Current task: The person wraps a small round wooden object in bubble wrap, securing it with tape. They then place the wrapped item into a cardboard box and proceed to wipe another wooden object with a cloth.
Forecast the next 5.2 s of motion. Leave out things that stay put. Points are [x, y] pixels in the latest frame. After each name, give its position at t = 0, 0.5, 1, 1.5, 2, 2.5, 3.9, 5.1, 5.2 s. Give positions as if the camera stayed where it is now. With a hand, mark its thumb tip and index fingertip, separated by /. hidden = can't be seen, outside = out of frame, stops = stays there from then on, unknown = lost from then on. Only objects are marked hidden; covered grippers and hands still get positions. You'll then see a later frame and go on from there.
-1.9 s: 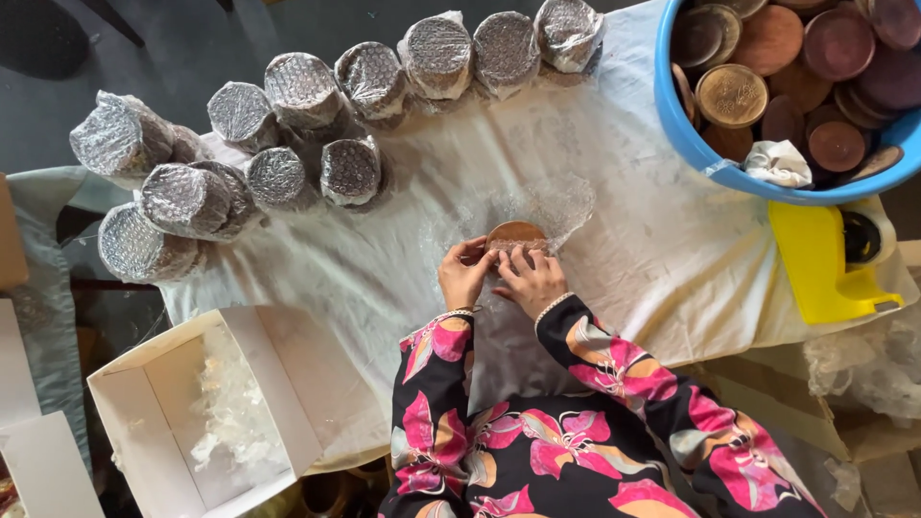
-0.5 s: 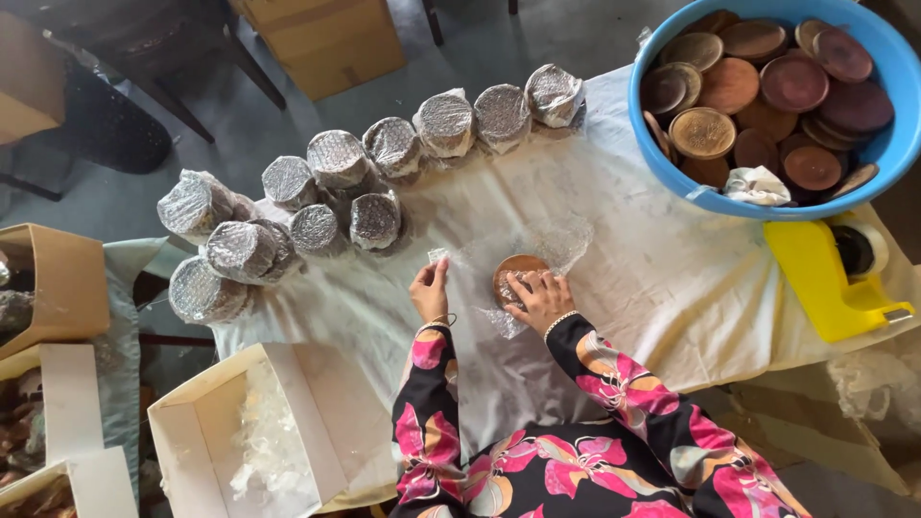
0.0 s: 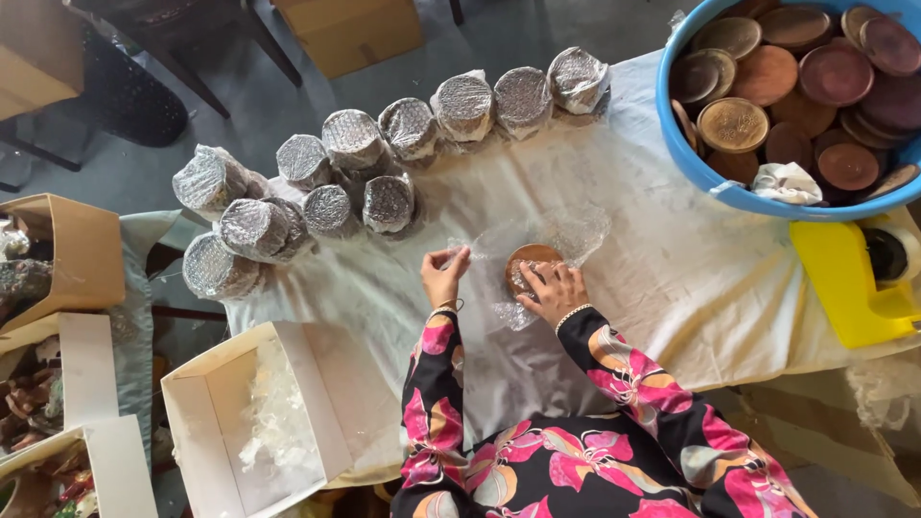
clear bubble wrap sheet: [527, 259] [529, 262] [533, 263] [548, 259] [552, 250] [545, 255] [553, 250] [556, 242] [555, 242]
left hand: [459, 247]/[451, 253] [463, 247]/[457, 238] [454, 254]/[426, 241] [520, 259]/[496, 231] [551, 281]/[527, 247] [553, 285]/[530, 255] [558, 282]/[555, 247] [553, 270]/[509, 229] [553, 270]/[509, 229]
right hand: [519, 297]/[523, 263] [518, 299]/[522, 265] [522, 299]/[523, 265] [531, 279]/[529, 250] [543, 270]/[546, 257] [555, 266]/[560, 243] [556, 268]/[572, 255] [897, 306]/[915, 311] [899, 304]/[915, 311]

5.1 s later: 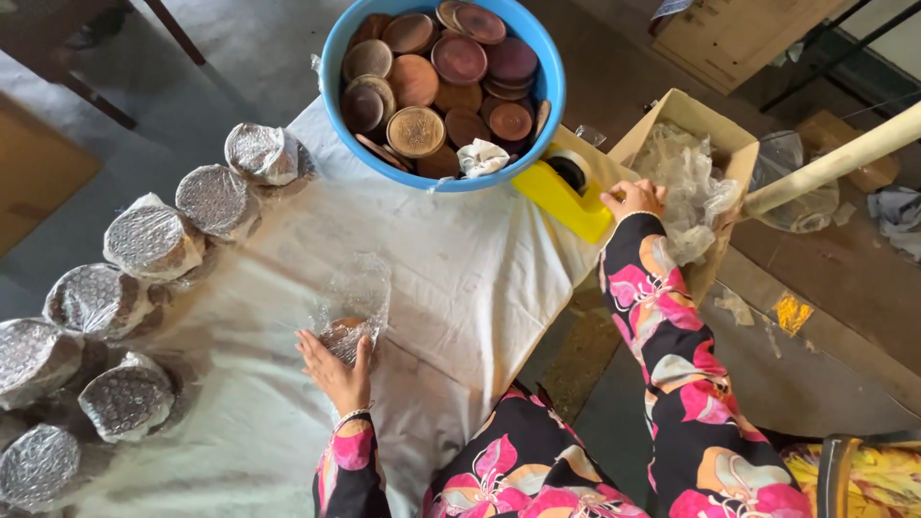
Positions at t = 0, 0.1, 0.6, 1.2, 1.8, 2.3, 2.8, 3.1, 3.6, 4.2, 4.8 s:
strip of clear tape: hidden hidden [604, 179] [623, 200] [621, 216] [597, 236] [385, 339] stops
right hand: [602, 197]/[612, 193] [602, 194]/[613, 193] [614, 188]/[611, 180] [638, 200]/[651, 188] [626, 212]/[637, 204] [587, 230]/[600, 228] [384, 339]/[392, 328] [382, 336]/[392, 327] [381, 338]/[395, 329] stops

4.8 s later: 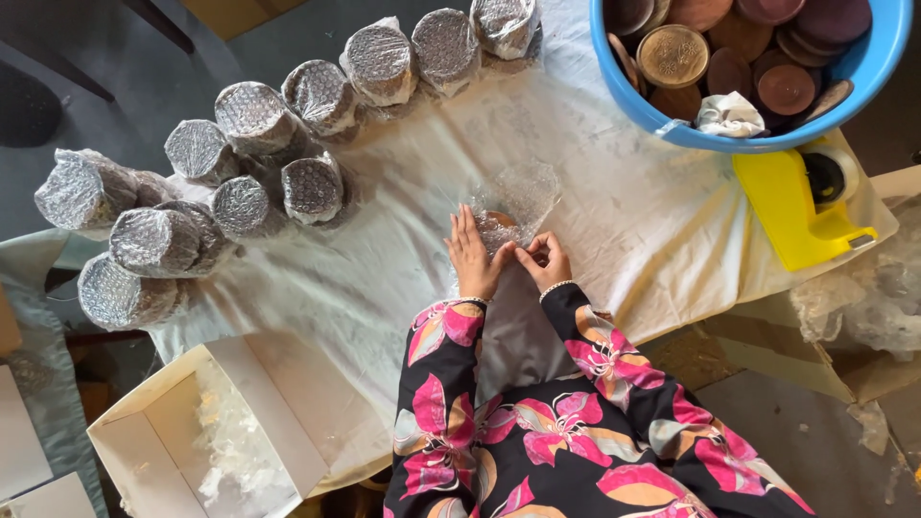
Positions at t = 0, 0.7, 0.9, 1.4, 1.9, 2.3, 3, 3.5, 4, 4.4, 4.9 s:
round wooden coaster: [494, 233] [494, 233] [494, 233] [494, 233] [494, 233] [494, 233] [494, 233] [495, 236] [498, 254] stops
clear bubble wrap sheet: [511, 213] [512, 214] [512, 213] [512, 216] [513, 216] [512, 215] [508, 217] [514, 220] [504, 245] stops
left hand: [513, 244]/[465, 208] [514, 246]/[465, 209] [514, 245]/[466, 209] [514, 246]/[466, 211] [514, 247]/[466, 210] [512, 245]/[465, 212] [512, 245]/[476, 210] [516, 245]/[479, 210] [473, 247]/[429, 234] [464, 233]/[455, 209] [471, 319]/[475, 303]
right hand: [518, 250]/[533, 249] [526, 256]/[534, 250] [530, 256]/[537, 250] [524, 281]/[526, 253] [520, 291]/[525, 258] [527, 267]/[529, 248] [481, 417]/[453, 357] [545, 238]/[564, 231] [525, 239]/[548, 210] [528, 235]/[535, 204] [531, 292]/[518, 289]

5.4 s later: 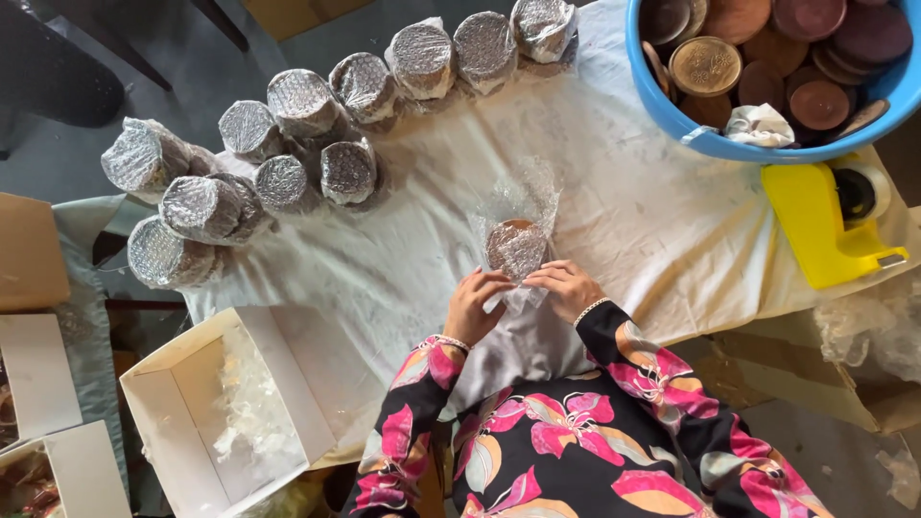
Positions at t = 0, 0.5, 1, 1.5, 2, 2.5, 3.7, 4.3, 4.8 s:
left hand: [503, 303]/[514, 285] [513, 269]/[509, 259] [515, 276]/[508, 263] [522, 257]/[508, 255] [518, 257]/[518, 249] [520, 260]/[520, 253] [516, 251]/[504, 250] [526, 248]/[470, 233] [521, 253]/[467, 238]
right hand: [551, 289]/[528, 281] [534, 288]/[534, 273] [535, 269]/[542, 263] [524, 272]/[534, 246] [529, 264]/[546, 248] [530, 261]/[537, 244] [524, 257]/[531, 250] [529, 256]/[550, 233] [652, 226]/[656, 222]

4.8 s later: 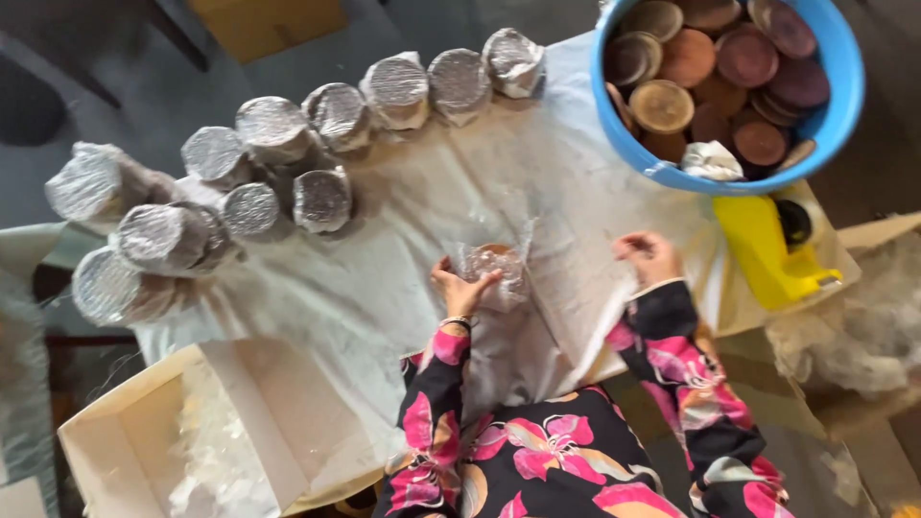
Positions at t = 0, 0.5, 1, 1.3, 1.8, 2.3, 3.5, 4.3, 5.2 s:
clear bubble wrap sheet: [497, 262] [493, 251] [493, 244] [495, 246] [491, 243] [491, 244] [502, 258] [499, 249] [499, 247]
strip of clear tape: hidden hidden hidden [844, 250] [834, 288] [829, 296] [867, 315] [505, 263] [502, 263]
left hand: [498, 272]/[443, 258] [494, 268]/[442, 252] [495, 265]/[444, 248] [496, 266]/[445, 248] [492, 265]/[441, 247] [494, 264]/[443, 246] [503, 275]/[451, 258] [501, 273]/[451, 256] [501, 274]/[461, 251]
right hand: [620, 244]/[622, 240] [858, 269]/[875, 262] [836, 262]/[846, 265] [851, 261]/[859, 252] [849, 294]/[878, 294] [831, 292]/[867, 292] [863, 308]/[893, 309] [508, 272]/[513, 258] [503, 279]/[508, 260]

